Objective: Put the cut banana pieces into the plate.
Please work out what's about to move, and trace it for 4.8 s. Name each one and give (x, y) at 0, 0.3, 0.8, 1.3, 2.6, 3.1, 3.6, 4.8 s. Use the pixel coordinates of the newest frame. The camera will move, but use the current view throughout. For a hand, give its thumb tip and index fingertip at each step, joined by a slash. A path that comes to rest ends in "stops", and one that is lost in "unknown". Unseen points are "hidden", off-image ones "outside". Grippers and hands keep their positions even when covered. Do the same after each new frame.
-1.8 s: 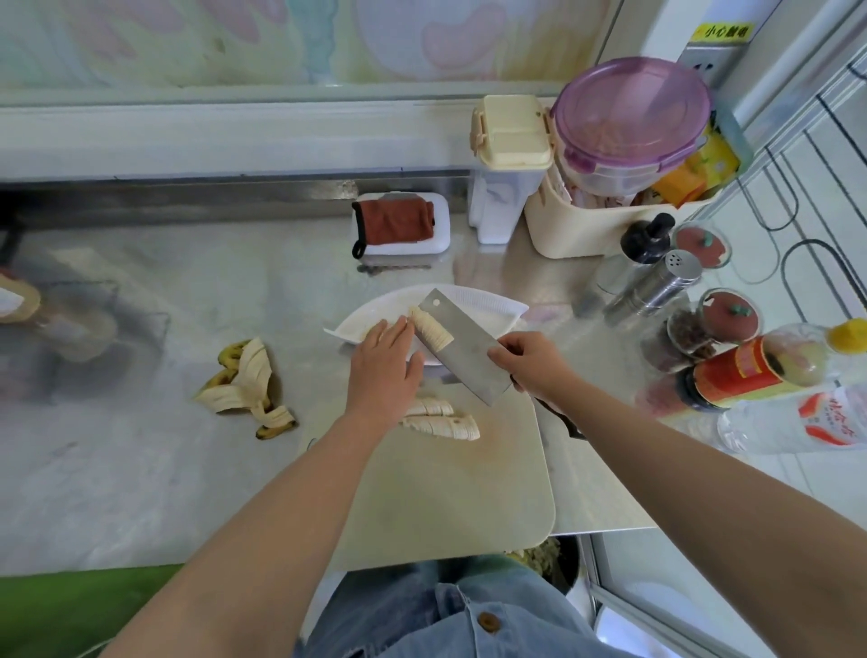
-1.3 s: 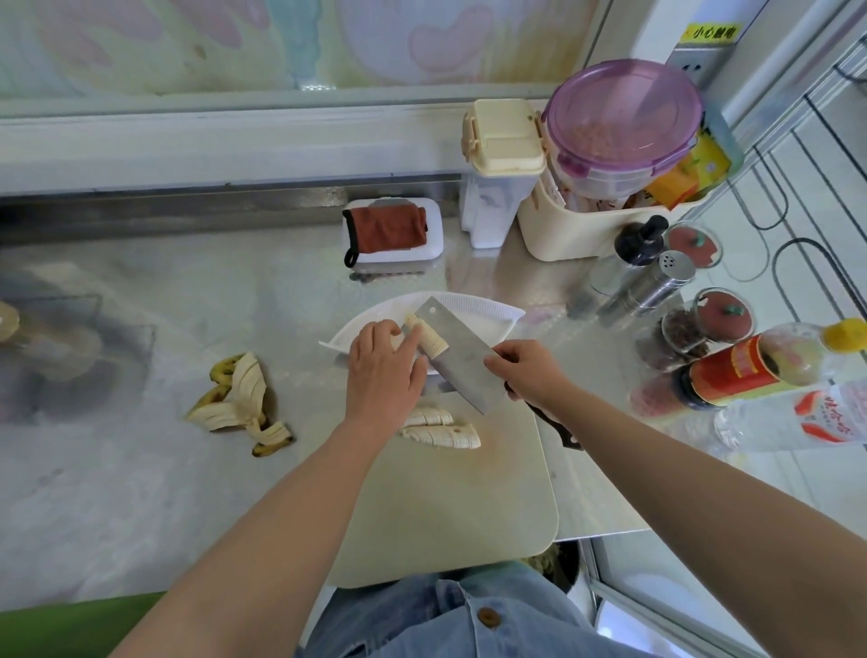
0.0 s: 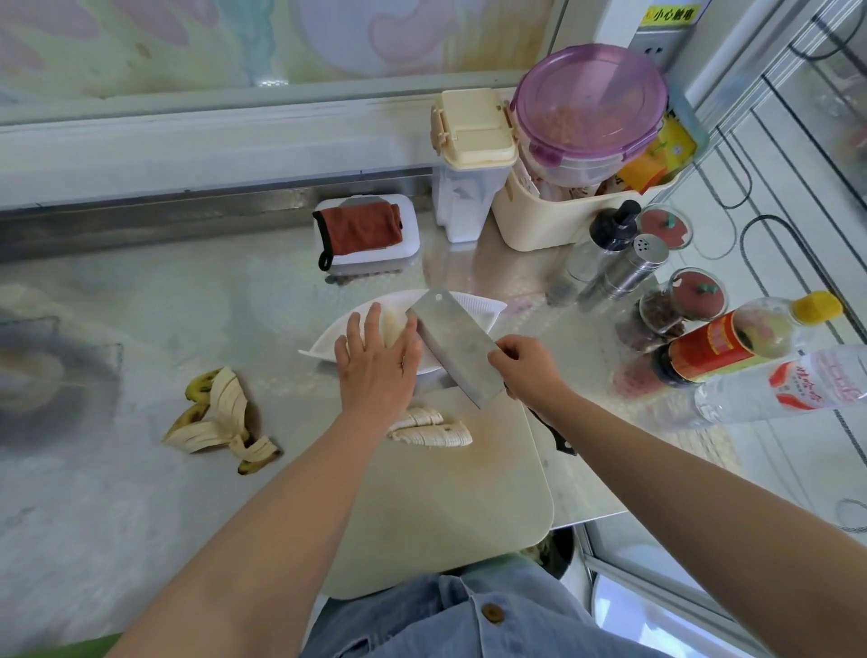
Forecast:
black-handled cleaver: (477, 366) (474, 369) (473, 369) (483, 380) (476, 408) (456, 403) (456, 401) (488, 401)
medium sliced banana piece: (417, 418) (417, 418) (417, 418) (417, 418) (417, 418) (402, 423) (403, 423) (435, 405)
left hand: (410, 336)/(409, 313) (393, 339)/(394, 318) (369, 340)/(369, 324) (378, 361)/(377, 350) (412, 475)/(360, 414) (372, 437)/(362, 430) (370, 429)/(361, 424) (404, 409)/(397, 396)
right hand: (496, 358)/(498, 369) (494, 362)/(493, 372) (492, 362)/(491, 373) (504, 376)/(507, 387) (487, 394)/(481, 400) (468, 384)/(472, 395) (461, 381)/(454, 389) (504, 387)/(501, 401)

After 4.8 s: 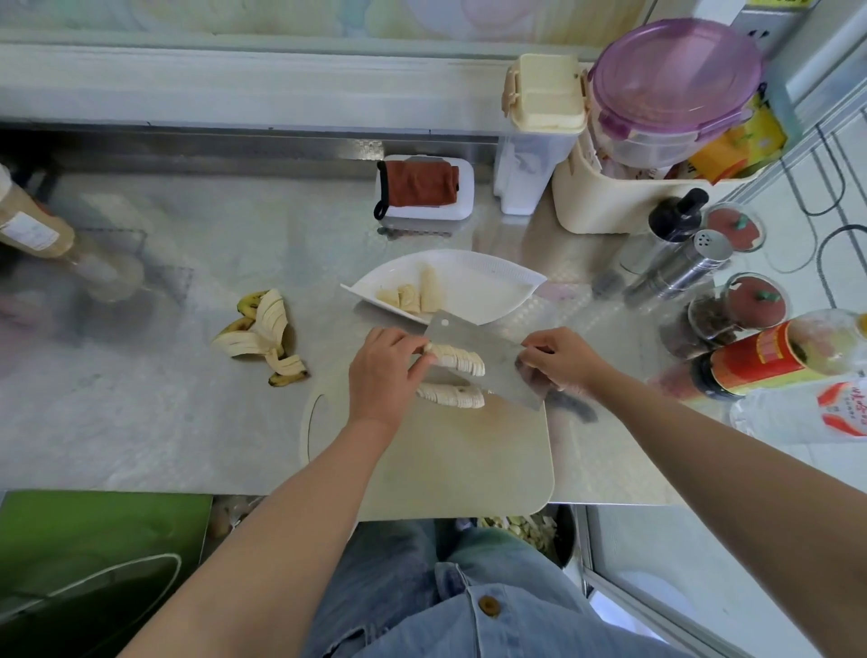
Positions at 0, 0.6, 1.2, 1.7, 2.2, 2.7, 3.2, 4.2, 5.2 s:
black-handled cleaver: (509, 366) (513, 329) (499, 331) (497, 339) (512, 334) (542, 368) (507, 379) (528, 368) (510, 330)
medium sliced banana piece: (457, 358) (466, 293) (463, 290) (449, 290) stops
long sliced banana piece: (451, 395) (451, 395) (451, 395) (451, 395) (451, 395) (451, 395) (451, 395) (477, 329) (469, 284)
left hand: (426, 355)/(422, 342) (447, 283)/(447, 260) (482, 308)/(490, 286) (468, 306)/(465, 283) (466, 293)/(467, 278) (427, 358)/(414, 339) (429, 431)/(389, 391) (438, 378)/(423, 348) (479, 325)/(487, 299)
right hand: (527, 356)/(522, 369) (527, 326)/(524, 339) (509, 331)/(504, 343) (509, 337)/(506, 350) (537, 333)/(535, 346) (564, 360)/(563, 372) (527, 363)/(525, 375) (543, 362)/(545, 377) (527, 328)/(522, 342)

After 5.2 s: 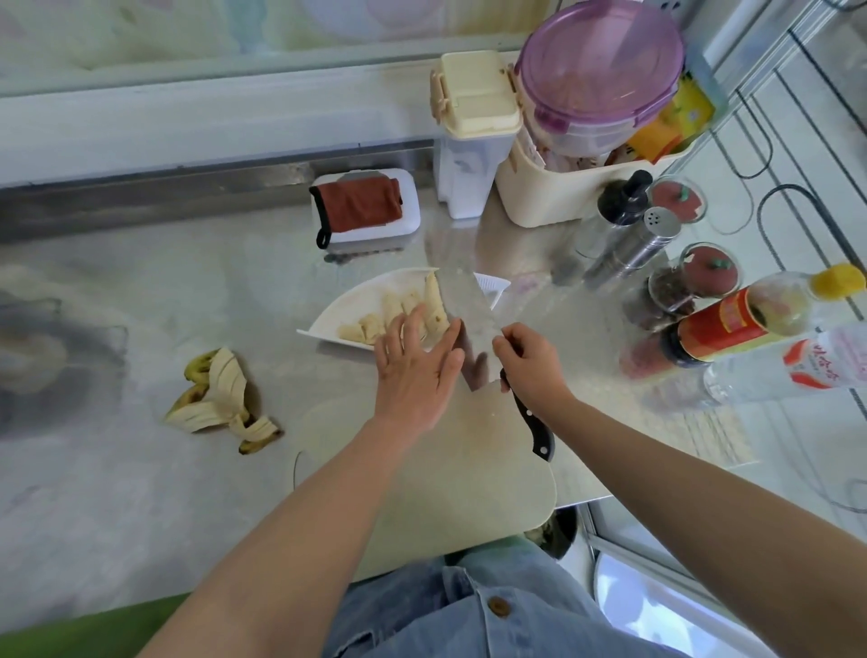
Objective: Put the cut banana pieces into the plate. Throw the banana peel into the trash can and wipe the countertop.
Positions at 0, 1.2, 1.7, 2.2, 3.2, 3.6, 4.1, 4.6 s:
black-handled cleaver: (485, 347) (500, 329) (525, 333) (551, 423) (563, 411) (567, 425) stops
banana peel: (219, 397) (219, 397) (219, 397) (219, 397) (219, 397) (219, 397) (228, 391) (256, 397)
left hand: (453, 347)/(455, 316) (438, 324)/(427, 303) (416, 355)/(413, 333) (421, 450)/(414, 423) (402, 495)/(397, 457) (258, 455)/(236, 440) (274, 413)/(196, 353) (261, 414)/(238, 388)
right hand: (501, 340)/(499, 354) (522, 324)/(522, 337) (540, 328)/(537, 342) (577, 427)/(563, 426) (560, 431)/(557, 389) (377, 495)/(368, 420) (370, 479)/(371, 411) (343, 460)/(361, 394)

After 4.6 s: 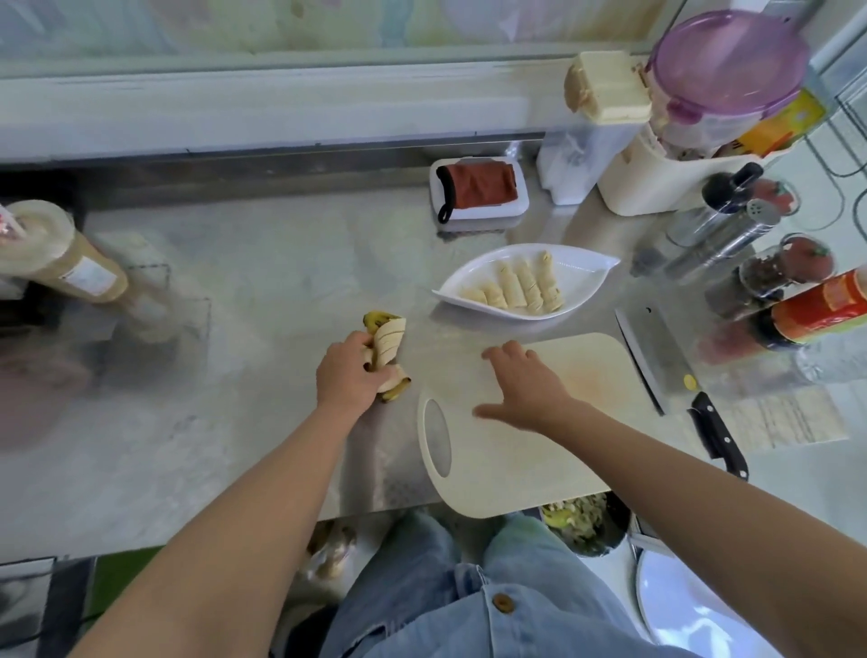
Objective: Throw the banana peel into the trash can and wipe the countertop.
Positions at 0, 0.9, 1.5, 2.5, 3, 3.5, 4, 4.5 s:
banana peel: (386, 351) (536, 355) (758, 519) hidden hidden hidden hidden hidden
reddish-brown cloth with black trim: (478, 185) (478, 185) (478, 185) (478, 185) (478, 185) (478, 185) (476, 184) (460, 189)
left hand: (397, 365)/(372, 341) (532, 328)/(531, 340) (655, 466)/(631, 439) (585, 441)/(580, 413) (489, 390)/(486, 378) (455, 291)/(441, 306) (449, 229)/(440, 220) (436, 194)/(418, 203)
right hand: (474, 409)/(486, 353) (539, 316)/(519, 336) (755, 496)/(722, 500) (655, 455)/(632, 440) (583, 390)/(583, 390) (530, 268)/(525, 274) (493, 201)/(506, 159) (480, 187)/(479, 186)

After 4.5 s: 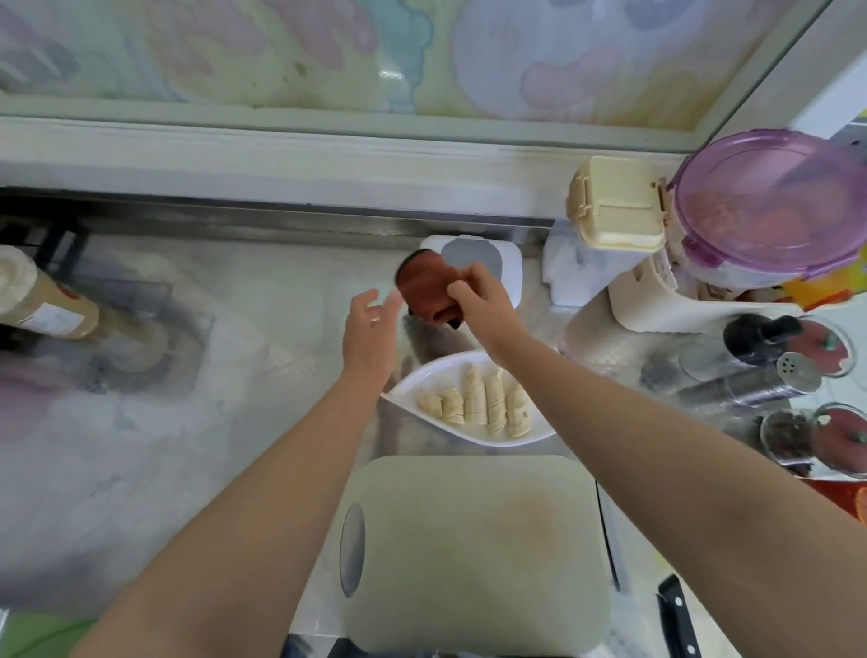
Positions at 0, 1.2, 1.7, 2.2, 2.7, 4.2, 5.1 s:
reddish-brown cloth with black trim: (431, 286) (554, 506) (445, 601) (456, 650) outside outside (431, 591)
cream plastic cutting board: (477, 554) (477, 554) (477, 554) (477, 554) (477, 554) (431, 546) (139, 483)
left hand: (398, 293)/(385, 292) (378, 563)/(371, 518) (352, 559)/(369, 516) (356, 567)/(370, 518) outside/(440, 566) outside (122, 583)/(152, 557)
right hand: (451, 290)/(450, 288) (551, 533)/(565, 493) (464, 622)/(434, 593) outside outside outside (456, 597)/(439, 583)

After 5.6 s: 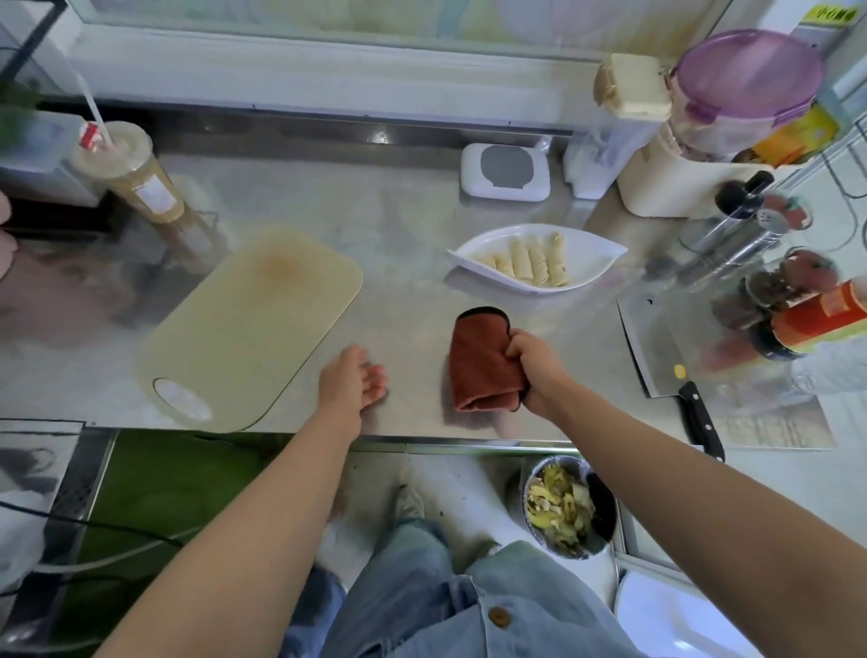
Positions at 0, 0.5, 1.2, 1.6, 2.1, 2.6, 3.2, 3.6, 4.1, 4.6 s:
black-handled cleaver: (662, 369) (662, 369) (658, 365) (717, 380) (726, 387) (742, 385) (695, 372) (694, 354) (713, 350) (700, 340)
reddish-brown cloth with black trim: (485, 361) (494, 371) (476, 364) (533, 348) (549, 365) (666, 401) (661, 368) (653, 369) (659, 335) (660, 340)
left hand: (364, 352)/(374, 359) (471, 365)/(468, 366) (520, 378)/(487, 338) (562, 368)/(553, 328) (566, 385)/(562, 348) (664, 428)/(690, 408) (659, 346)/(667, 347) (644, 344)/(656, 350) (630, 317)/(665, 321) (663, 324)/(661, 326)
right hand: (506, 359)/(492, 344) (516, 365)/(532, 337) (689, 416)/(703, 387) (742, 432)/(747, 420) (755, 443)/(754, 427) (768, 437)/(773, 420) (732, 429)/(736, 409) (734, 415)/(741, 392) (757, 413)/(760, 391) (744, 404)/(752, 386)

